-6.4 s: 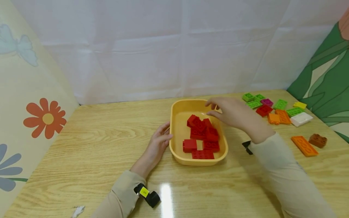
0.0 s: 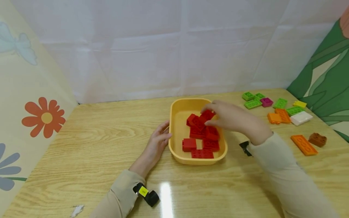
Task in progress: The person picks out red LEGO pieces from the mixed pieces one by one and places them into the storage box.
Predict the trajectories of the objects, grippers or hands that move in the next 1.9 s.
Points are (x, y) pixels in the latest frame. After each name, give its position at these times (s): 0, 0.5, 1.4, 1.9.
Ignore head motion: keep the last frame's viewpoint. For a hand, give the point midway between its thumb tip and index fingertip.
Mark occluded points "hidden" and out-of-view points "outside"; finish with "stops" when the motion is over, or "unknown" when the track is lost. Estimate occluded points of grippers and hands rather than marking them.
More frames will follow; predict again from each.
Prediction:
red LEGO brick: hidden (201, 126) (200, 132) (200, 136)

